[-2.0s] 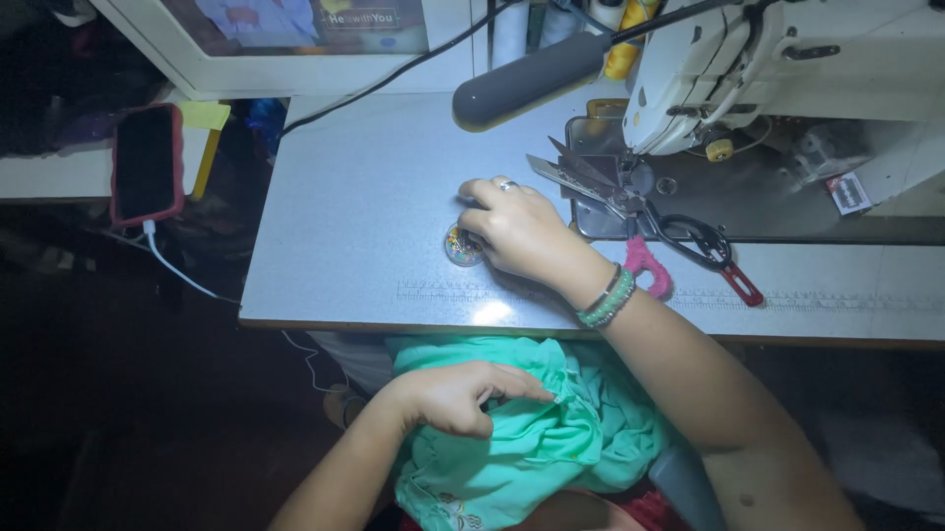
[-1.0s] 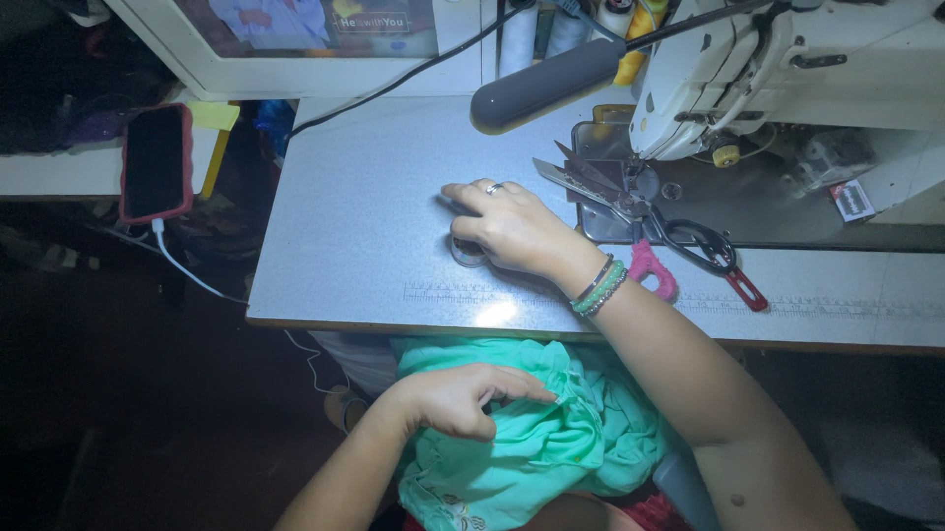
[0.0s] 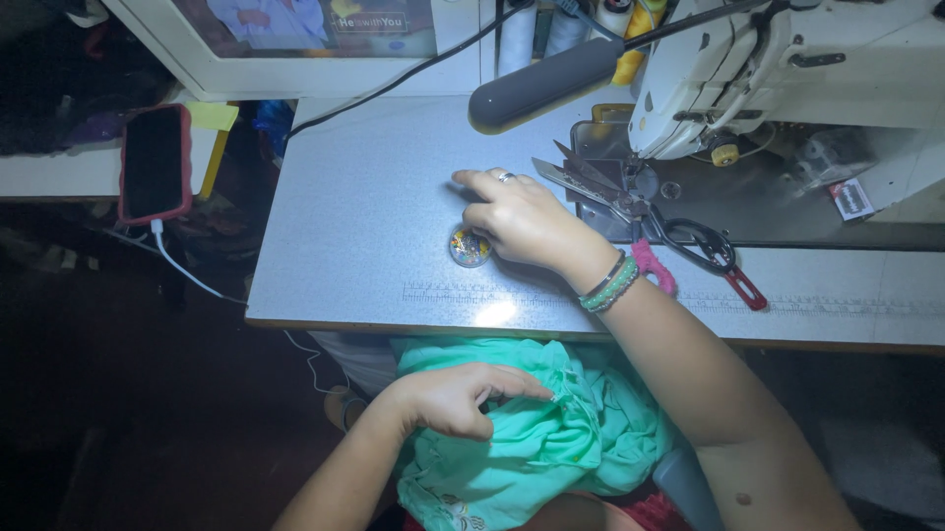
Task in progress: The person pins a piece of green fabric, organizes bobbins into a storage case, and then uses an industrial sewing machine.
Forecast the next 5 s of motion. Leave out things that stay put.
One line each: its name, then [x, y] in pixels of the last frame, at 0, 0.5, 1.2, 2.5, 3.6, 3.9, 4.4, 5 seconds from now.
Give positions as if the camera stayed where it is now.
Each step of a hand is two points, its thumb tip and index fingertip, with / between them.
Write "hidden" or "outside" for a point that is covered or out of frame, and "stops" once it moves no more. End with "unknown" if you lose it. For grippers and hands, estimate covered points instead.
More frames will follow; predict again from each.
left hand: [480, 429]/[552, 399] [480, 431]/[552, 401] [478, 431]/[551, 398] [477, 445]/[549, 399] [480, 454]/[547, 398] [483, 458]/[553, 400] [522, 428]/[553, 385] [537, 408]/[548, 392]
right hand: [484, 226]/[478, 225] [477, 228]/[466, 224] [481, 222]/[472, 217] [592, 409]/[590, 404] [571, 422]/[570, 422] stops

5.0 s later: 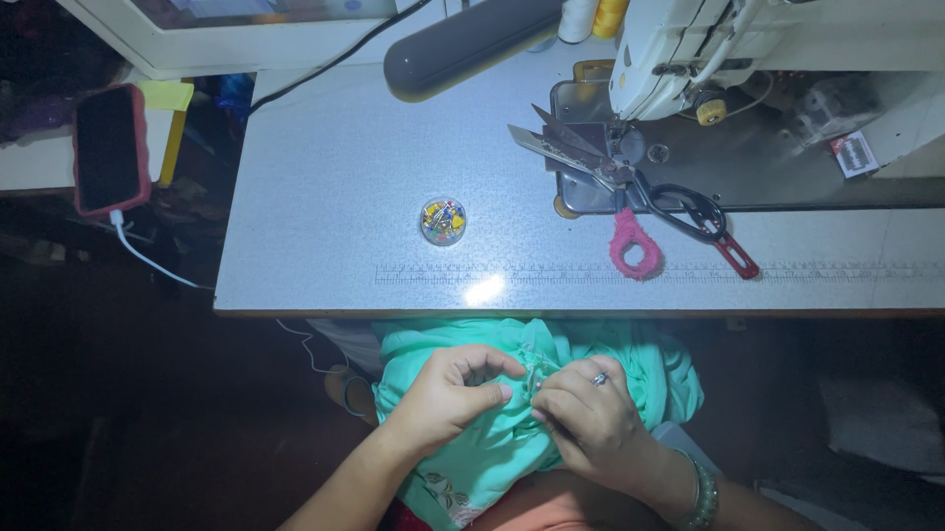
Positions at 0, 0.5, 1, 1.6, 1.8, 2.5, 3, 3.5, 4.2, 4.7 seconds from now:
mint green fabric garment: [517, 410] [518, 410] [521, 409] [517, 410] [517, 410] [529, 412] [538, 411] [535, 409] [506, 432] [498, 430]
left hand: [511, 391]/[522, 374] [511, 395]/[524, 376] [509, 397]/[523, 361] [504, 388]/[515, 353] [510, 391]/[519, 354] [512, 403]/[518, 350] [511, 407]/[516, 402] [492, 418]/[496, 397] [407, 494]/[404, 479] [386, 472]/[304, 397]
right hand: [537, 409]/[540, 412] [539, 408]/[541, 413] [541, 414]/[543, 416] [540, 415]/[539, 415] [540, 417]/[540, 417] [551, 398]/[533, 367] [560, 395]/[547, 387] [580, 361]/[579, 352] [643, 359]/[641, 344] [608, 398]/[599, 387]

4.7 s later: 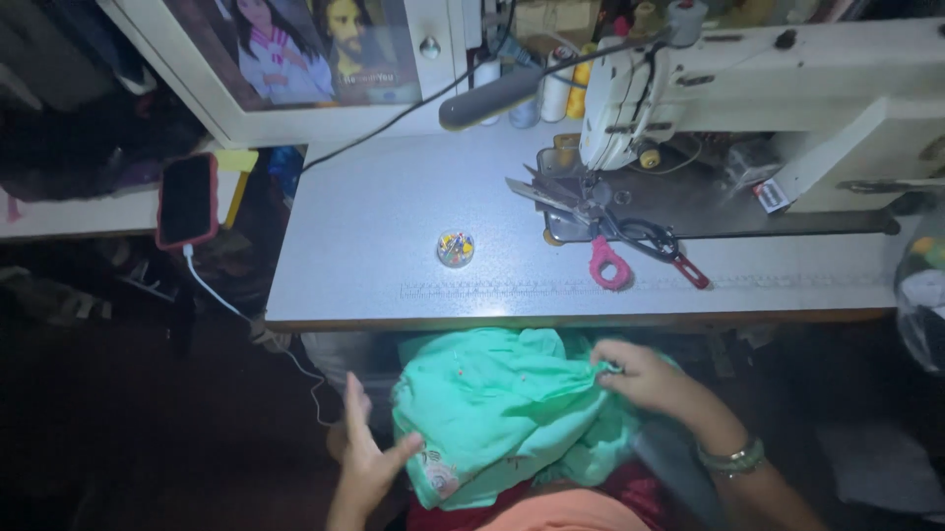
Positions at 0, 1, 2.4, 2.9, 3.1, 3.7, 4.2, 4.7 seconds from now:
mint green fabric garment: [509, 413] [275, 311] [330, 120] [366, 197] [357, 114] [428, 149] [431, 160] [416, 176]
clear plastic tub with yellow cloth: hidden hidden outside outside outside outside [755, 165] [745, 196]
right hand: [601, 379]/[593, 370] [442, 343]/[439, 289] outside outside outside outside [838, 237]/[823, 216] [804, 262]/[816, 229]

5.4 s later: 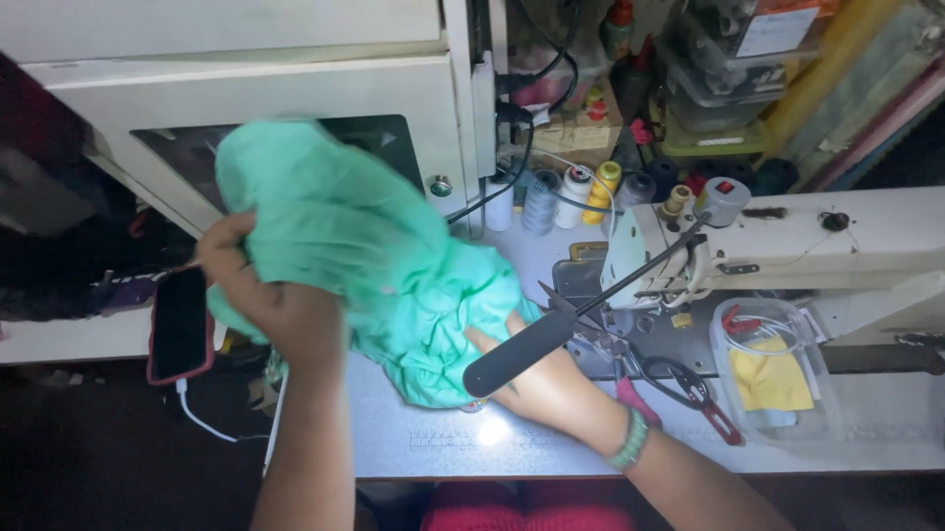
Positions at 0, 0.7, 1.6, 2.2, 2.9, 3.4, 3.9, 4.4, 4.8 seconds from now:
mint green fabric garment: [369, 265] [415, 288] [399, 288] stops
small round container of pins: [468, 395] [468, 395] [488, 397] [567, 407] [607, 403] [590, 412] [606, 408] [564, 414] [669, 433]
small round clear lid: hidden hidden [490, 401] [570, 410] [563, 416] [582, 409] [562, 412] [563, 413] [673, 432]
clear plastic tub with yellow cloth: [771, 369] [771, 369] [727, 339] stops
left hand: [292, 241]/[259, 226] [431, 327]/[436, 295] [509, 415]/[473, 370] [574, 427]/[550, 351] [570, 433]/[531, 356] [588, 436]/[573, 369] [573, 434]/[547, 366] [542, 444]/[513, 367] [515, 419]/[489, 358]
right hand: [487, 387]/[470, 336] [538, 356]/[523, 329] [688, 421]/[709, 378] [565, 433]/[565, 382] [605, 426]/[600, 380] [605, 441]/[597, 386] [599, 429]/[595, 373] [565, 430]/[555, 386] [667, 436]/[654, 401]

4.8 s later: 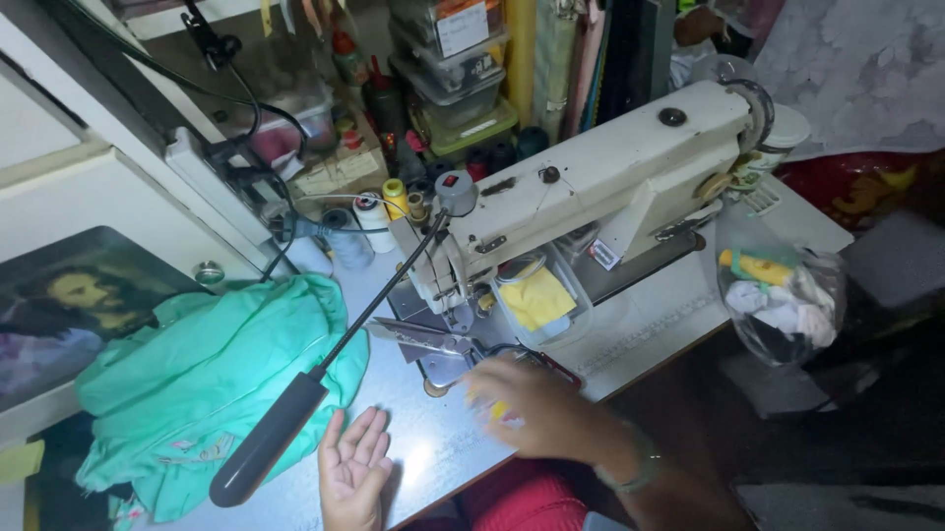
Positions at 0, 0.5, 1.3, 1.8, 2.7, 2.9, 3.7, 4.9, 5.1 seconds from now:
small round container of pins: [495, 409] [604, 284] stops
small round clear lid: [495, 407] [543, 348] [597, 282] stops
clear box of thread spools: [288, 133] [288, 133] [288, 133] [292, 119] [548, 334] [606, 383] [391, 474] [379, 469] [379, 465]
translucent rectangular box lid: [283, 108] [283, 108] [283, 108] [280, 93] [551, 303] [614, 351] [375, 452] [486, 393] [491, 393]
left hand: [386, 458]/[340, 412] [396, 451]/[369, 410] [356, 333]/[332, 307] [332, 331]/[292, 313] [357, 335]/[349, 316] [331, 367]/[324, 340] outside/[301, 505] [323, 500]/[333, 480] [314, 519]/[325, 496]
right hand: [489, 414]/[467, 389] [605, 301]/[596, 265] [339, 145]/[315, 95] [297, 103]/[297, 97] unknown

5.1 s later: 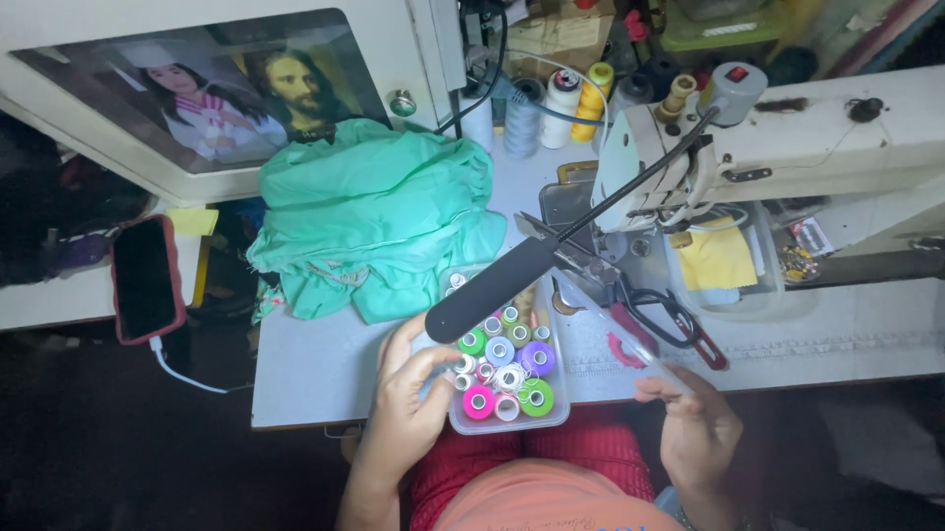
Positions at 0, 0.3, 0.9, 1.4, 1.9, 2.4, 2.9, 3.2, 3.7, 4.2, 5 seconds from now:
clear box of thread spools: [502, 354] [502, 351] [498, 350] [496, 350] [489, 364] [473, 371] [473, 377] [471, 379] [449, 385] [455, 393] [467, 378]
translucent rectangular box lid: [620, 332] [605, 330] [604, 331] [604, 331] [606, 331] [599, 335] [600, 333] [600, 329] [510, 380] [478, 399] [452, 380]
slim pale green thread spool: hidden hidden hidden hidden hidden hidden hidden hidden [388, 339] [362, 416] [387, 427]
left hand: [444, 377]/[460, 361] [441, 387]/[453, 374] [448, 374]/[444, 365] [437, 373]/[460, 324] [432, 349]/[455, 303] [459, 331]/[477, 275] [484, 317]/[500, 260] [491, 311]/[509, 278] [358, 319]/[354, 315] [359, 364]/[391, 355] [388, 374]/[403, 383]
right hand: [678, 397]/[664, 384] [664, 395]/[657, 367] [659, 397]/[654, 369] [662, 396]/[658, 368] [668, 395]/[656, 368] [666, 397]/[655, 365] [665, 394]/[655, 364] [668, 391]/[654, 361] [552, 485]/[557, 429] [480, 483]/[472, 405] [485, 463]/[463, 410]

